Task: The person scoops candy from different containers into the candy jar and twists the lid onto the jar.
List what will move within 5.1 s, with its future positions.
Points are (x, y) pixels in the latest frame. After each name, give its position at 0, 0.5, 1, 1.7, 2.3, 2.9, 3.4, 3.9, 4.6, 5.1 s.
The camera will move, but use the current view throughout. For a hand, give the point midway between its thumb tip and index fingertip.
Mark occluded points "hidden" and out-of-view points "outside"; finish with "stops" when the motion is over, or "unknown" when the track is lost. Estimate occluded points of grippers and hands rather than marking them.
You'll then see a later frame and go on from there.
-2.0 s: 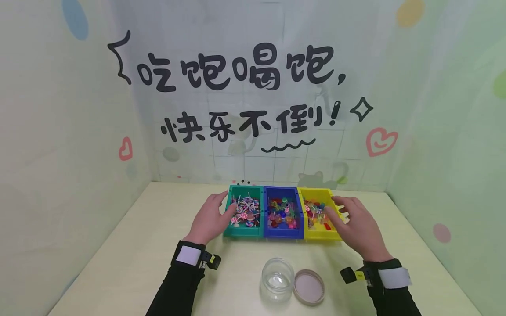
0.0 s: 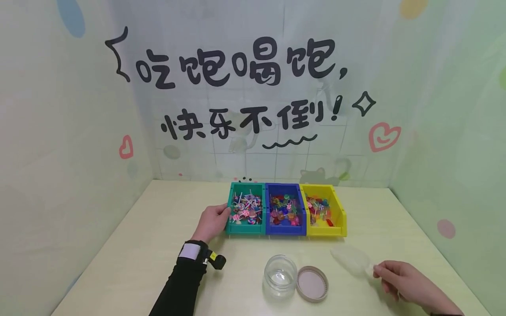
translucent plastic scoop: (353, 260) (332, 226) (299, 215) (260, 215) (254, 219) (251, 214) stops
right hand: (365, 267) (346, 238) (310, 222) (267, 215) (258, 213) (254, 214) (251, 217) (252, 220) (255, 220) (249, 219)

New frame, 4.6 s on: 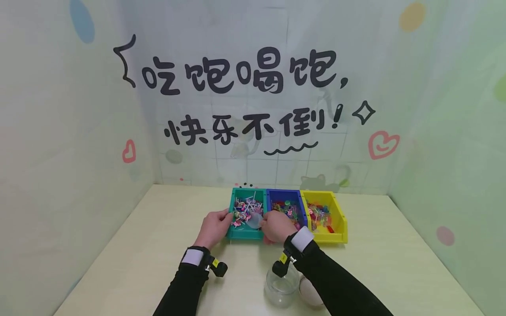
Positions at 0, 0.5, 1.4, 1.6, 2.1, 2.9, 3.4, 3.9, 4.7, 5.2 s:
translucent plastic scoop: (255, 220) (252, 218) (248, 213) (250, 214) (255, 210) (266, 207) (280, 214) (295, 220) (315, 242) (316, 263)
scoopful of swirl lollipops: hidden hidden (241, 208) (242, 207) (246, 204) (256, 204) (268, 210) (284, 218) (301, 242) (298, 268)
left hand: (230, 208) (231, 209) (231, 209) (231, 210) (230, 209) (230, 208) (227, 207) (235, 204) (273, 255) (280, 271)
right hand: (257, 225) (251, 224) (251, 223) (253, 223) (262, 221) (279, 218) (294, 223) (313, 230) (337, 248) (340, 260)

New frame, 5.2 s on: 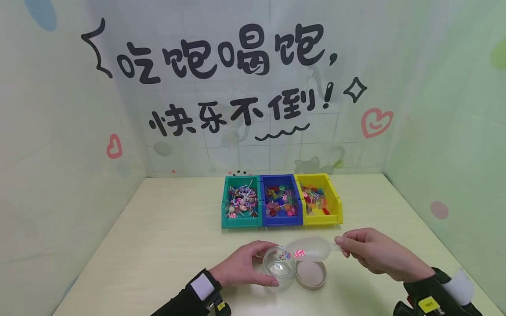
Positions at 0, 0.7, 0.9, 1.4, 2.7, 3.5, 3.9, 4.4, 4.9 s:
translucent plastic scoop: (310, 249) (310, 255) (309, 252) (306, 242) (317, 211) (313, 206) (307, 204) (295, 205) (290, 208)
scoopful of swirl lollipops: (293, 255) (285, 265) (275, 273) stops
left hand: (275, 258) (275, 259) (275, 260) (275, 260) (251, 220) (220, 191) (221, 194) (223, 197) (224, 197)
right hand: (334, 245) (326, 243) (325, 241) (325, 237) (332, 224) (326, 216) (318, 213) (303, 210) (295, 208)

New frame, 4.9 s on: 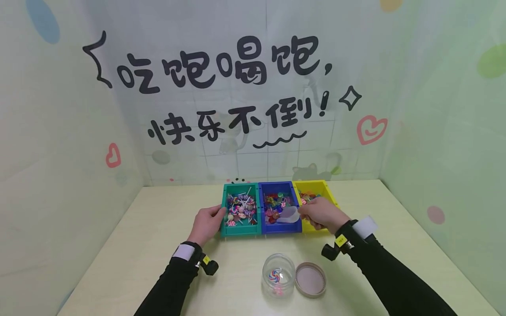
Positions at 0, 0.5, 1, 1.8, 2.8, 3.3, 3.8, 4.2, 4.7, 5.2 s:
translucent plastic scoop: (289, 214) (281, 213) (276, 209) (275, 205) (280, 204) (284, 205) (289, 207) (291, 208) (298, 211) (305, 216)
scoopful of purple, orange and blue lollipops: hidden hidden hidden (274, 205) (278, 203) (281, 205) (285, 206) (288, 207) (296, 211) (303, 217)
left hand: (223, 204) (223, 204) (223, 204) (222, 204) (221, 205) (214, 196) (226, 199) (238, 207) (251, 226) (263, 245)
right hand: (294, 214) (283, 218) (278, 217) (278, 216) (286, 217) (293, 217) (300, 216) (306, 218) (315, 221) (324, 228)

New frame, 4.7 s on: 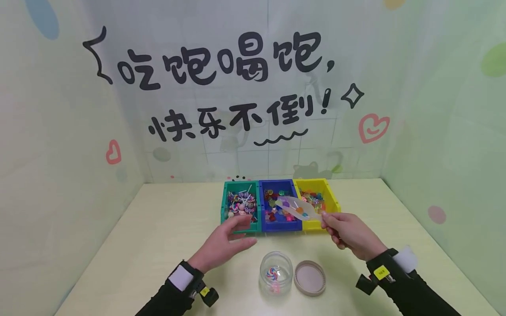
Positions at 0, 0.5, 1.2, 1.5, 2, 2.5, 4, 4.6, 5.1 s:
translucent plastic scoop: (298, 209) (306, 215) (307, 233) (307, 245) (306, 262) (306, 260) (309, 223) (320, 212) (329, 208)
scoopful of purple, orange and blue lollipops: (296, 209) (303, 216) (307, 236) (306, 248) (300, 265) (274, 273) stops
left hand: (251, 224) (263, 243) (273, 262) (274, 264) (275, 265) (275, 264) (264, 241) (237, 209) (221, 199)
right hand: (315, 220) (324, 226) (332, 239) (334, 247) (329, 255) (329, 253) (332, 236) (339, 227) (346, 222)

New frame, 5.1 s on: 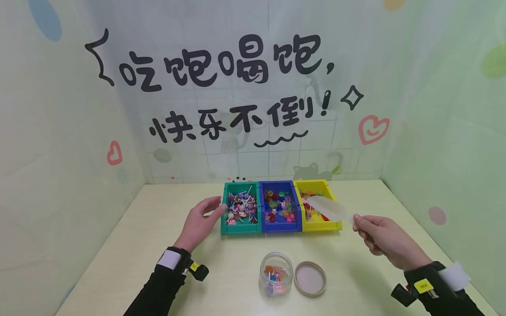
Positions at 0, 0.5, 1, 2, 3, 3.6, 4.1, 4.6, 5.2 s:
translucent plastic scoop: (329, 209) (334, 208) (330, 212) (316, 210) (313, 206) (314, 204) (315, 201) (316, 199) (319, 200)
right hand: (345, 223) (347, 220) (341, 217) (319, 218) (313, 210) (315, 211) (318, 211) (321, 211) (326, 211)

